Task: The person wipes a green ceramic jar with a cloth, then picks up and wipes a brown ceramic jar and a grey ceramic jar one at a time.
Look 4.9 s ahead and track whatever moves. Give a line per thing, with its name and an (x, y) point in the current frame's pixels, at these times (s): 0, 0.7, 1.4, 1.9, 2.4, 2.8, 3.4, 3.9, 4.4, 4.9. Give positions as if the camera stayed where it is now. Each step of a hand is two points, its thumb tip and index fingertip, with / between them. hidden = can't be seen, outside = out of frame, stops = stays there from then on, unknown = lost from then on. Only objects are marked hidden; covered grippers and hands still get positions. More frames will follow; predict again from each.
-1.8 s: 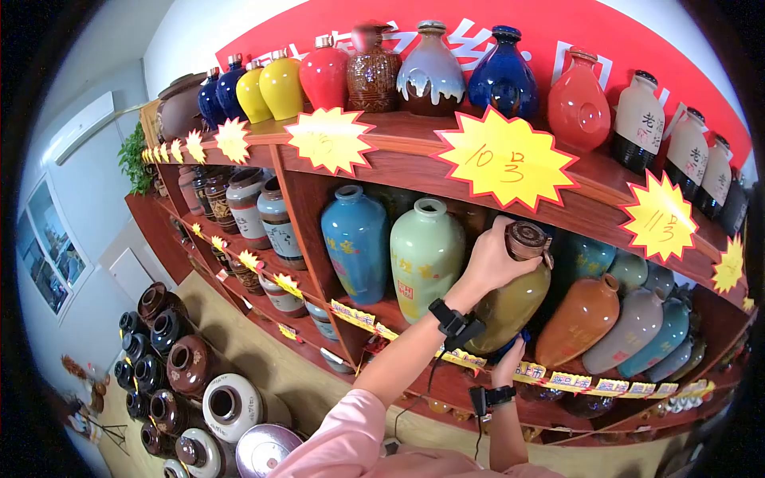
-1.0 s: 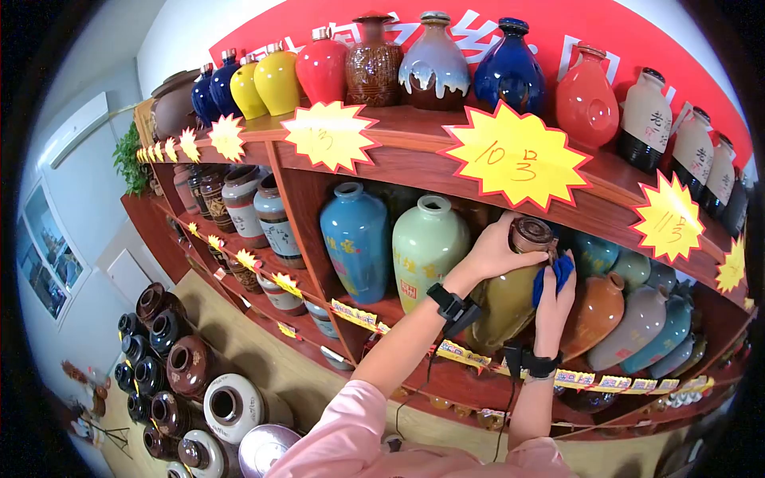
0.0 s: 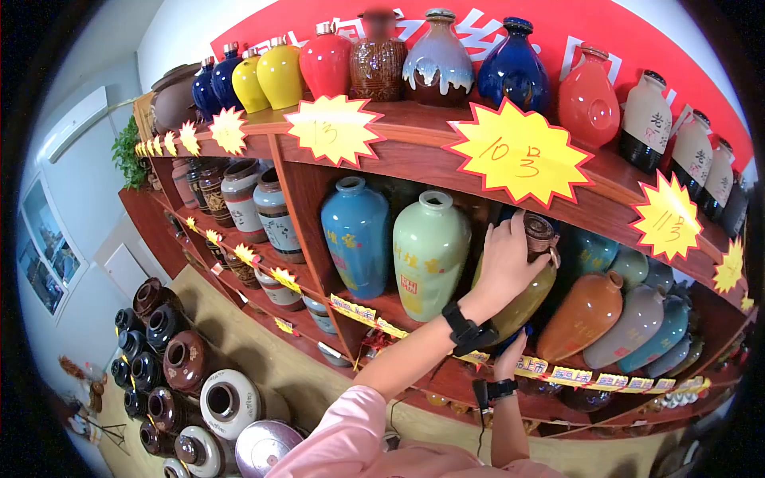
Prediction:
blue cloth: (512, 342) (526, 326) (550, 279) (544, 302) (508, 340) (505, 341) (549, 282) (540, 300) (510, 336) (553, 282)
left hand: (544, 254)/(521, 210) (538, 253)/(527, 211) (530, 255)/(524, 212) (533, 254)/(526, 211) (533, 252)/(522, 205) (542, 284)/(515, 215) (530, 288)/(523, 211) (522, 291)/(520, 212) (532, 294)/(507, 230) (529, 293)/(509, 232)
right hand: (525, 329)/(519, 319) (540, 312)/(536, 303) (552, 266)/(547, 243) (554, 289)/(550, 273) (523, 324)/(513, 313) (519, 325)/(510, 316) (549, 272)/(556, 250) (552, 282)/(538, 271) (522, 321)/(511, 313) (557, 269)/(555, 251)

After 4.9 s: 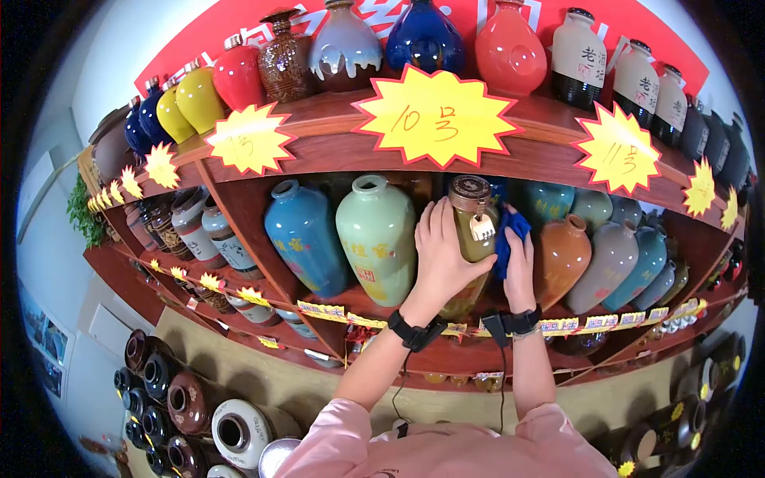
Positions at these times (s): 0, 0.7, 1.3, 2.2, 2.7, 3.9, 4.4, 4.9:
olive green ceramic jar with brown lid: (471, 250) (472, 248) (470, 248) (464, 245) (462, 245) (464, 243) (464, 241) (456, 243)
blue cloth: (509, 239) (501, 267) (508, 222) (481, 303) (481, 303) (512, 353) (489, 361) (529, 360)
left hand: (486, 256)/(449, 200) (484, 254)/(457, 190) (484, 256)/(457, 188) (471, 303)/(427, 264) (469, 311)/(437, 275) stops
right hand: (510, 225)/(505, 207) (510, 252)/(505, 239) (511, 204)/(504, 193) (492, 288)/(483, 283) (493, 288)/(484, 284) (539, 356)/(527, 342) (514, 360)/(500, 353) (551, 358)/(538, 348)

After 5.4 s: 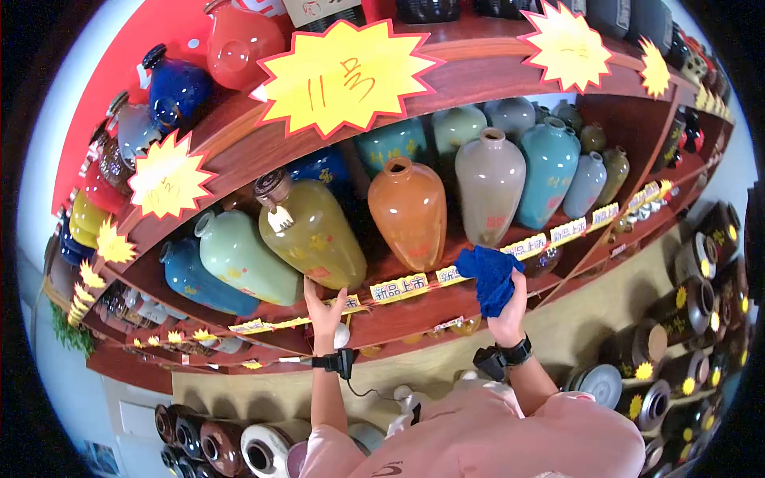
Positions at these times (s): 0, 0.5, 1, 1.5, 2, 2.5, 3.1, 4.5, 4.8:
blue cloth: (489, 276) (463, 193) (389, 172) (395, 181) (390, 178) (397, 174) (406, 192) (370, 204) (367, 197)
left hand: (345, 290)/(311, 271) (395, 300)/(376, 277) (424, 219)/(379, 169) (426, 219)/(377, 172) (426, 219)/(376, 173) (426, 219)/(375, 173) (422, 227)/(377, 172) (425, 235)/(355, 181) (424, 234)/(361, 179)
right hand: (512, 266)/(491, 253) (475, 176)/(459, 154) (378, 191)/(383, 151) (383, 189)/(378, 169) (382, 183)/(379, 162) (386, 184)/(394, 150) (399, 212)/(409, 168) (373, 216)/(369, 196) (365, 210)/(371, 184)

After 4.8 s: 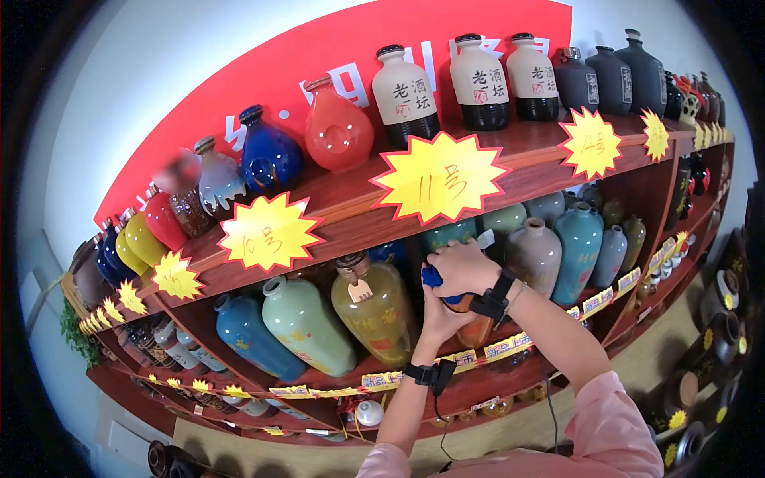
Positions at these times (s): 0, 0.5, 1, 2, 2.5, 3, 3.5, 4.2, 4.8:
blue cloth: (433, 278) (442, 279) (458, 291) (473, 278) (470, 297) (481, 335) (487, 307) (485, 295) (487, 336)
orange-brown ceramic jar: (466, 302) (465, 301) (470, 294) (469, 296) (469, 287) (466, 294) stops
left hand: (480, 310)/(427, 263) (477, 308)/(430, 263) (482, 312)/(443, 266) (449, 256)/(447, 245) (452, 252)/(457, 251) stops
right hand: (432, 289)/(436, 267) (439, 283)/(437, 272) (460, 307)/(452, 290) (466, 272)/(482, 245) (449, 316)/(467, 288) (452, 343)/(491, 318) (477, 304)/(498, 280) (482, 291)/(496, 267) (495, 316)/(494, 313)

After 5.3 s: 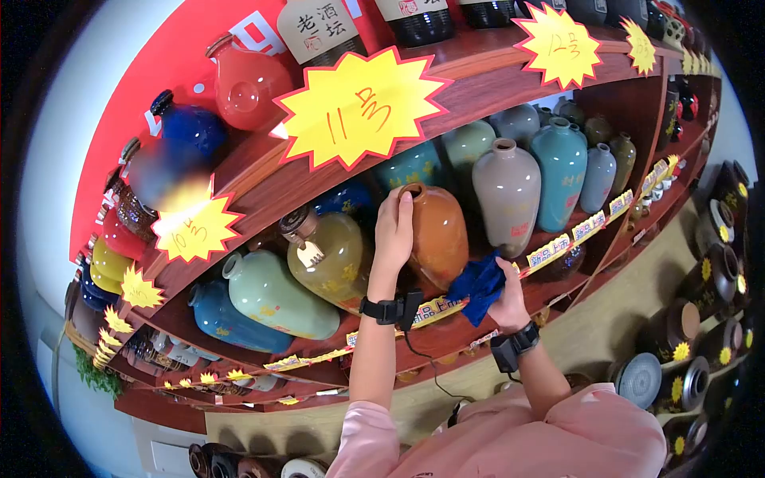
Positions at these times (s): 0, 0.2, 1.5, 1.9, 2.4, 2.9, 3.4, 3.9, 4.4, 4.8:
blue cloth: (477, 287) (478, 283) (441, 216) (452, 218) (473, 270) (473, 270) (473, 272) (461, 225) (441, 213) (472, 272)
left hand: (404, 194)/(410, 187) (404, 194)/(411, 188) (407, 196)/(410, 188) (407, 195)/(409, 187) (419, 197)/(412, 188) (431, 197)/(395, 175) (424, 186)/(409, 178) (420, 194)/(415, 183) (406, 195)/(414, 184) (434, 202)/(416, 184)
right hand: (500, 257)/(485, 261) (502, 263)/(491, 262) (426, 229)/(439, 182) (436, 220)/(452, 193) (473, 251)/(465, 256) (475, 250)/(465, 253) (475, 253)/(462, 260) (453, 224)/(456, 204) (430, 220)/(443, 187) (474, 255)/(471, 249)

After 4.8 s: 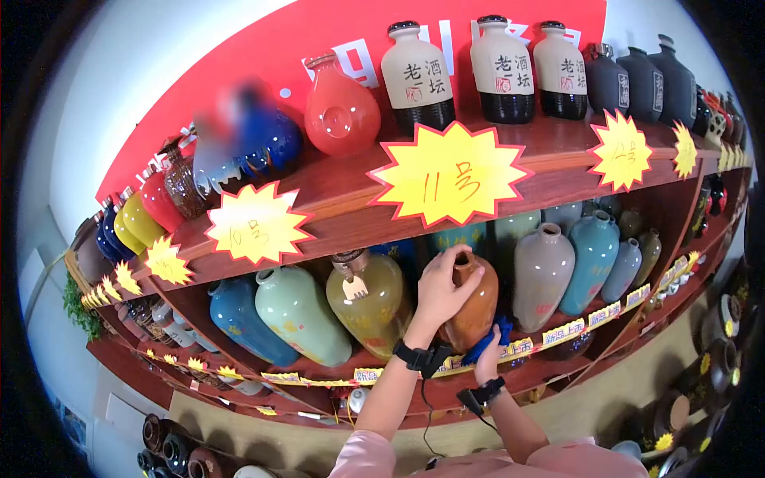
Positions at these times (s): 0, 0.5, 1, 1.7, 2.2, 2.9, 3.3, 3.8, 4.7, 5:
blue cloth: (490, 338) (499, 319) (494, 282) (494, 337) stops
left hand: (481, 270)/(469, 250) (472, 264)/(467, 247) (470, 262)/(459, 243) (489, 285)/(446, 256) (487, 299)/(452, 260) (488, 300)/(446, 259) (484, 307)/(448, 255) (485, 309)/(444, 259) (483, 308)/(444, 260) (479, 307)/(438, 259)
right hand: (496, 323)/(494, 317) (504, 300)/(498, 294) (486, 281)/(491, 266) (496, 318)/(489, 313) stops

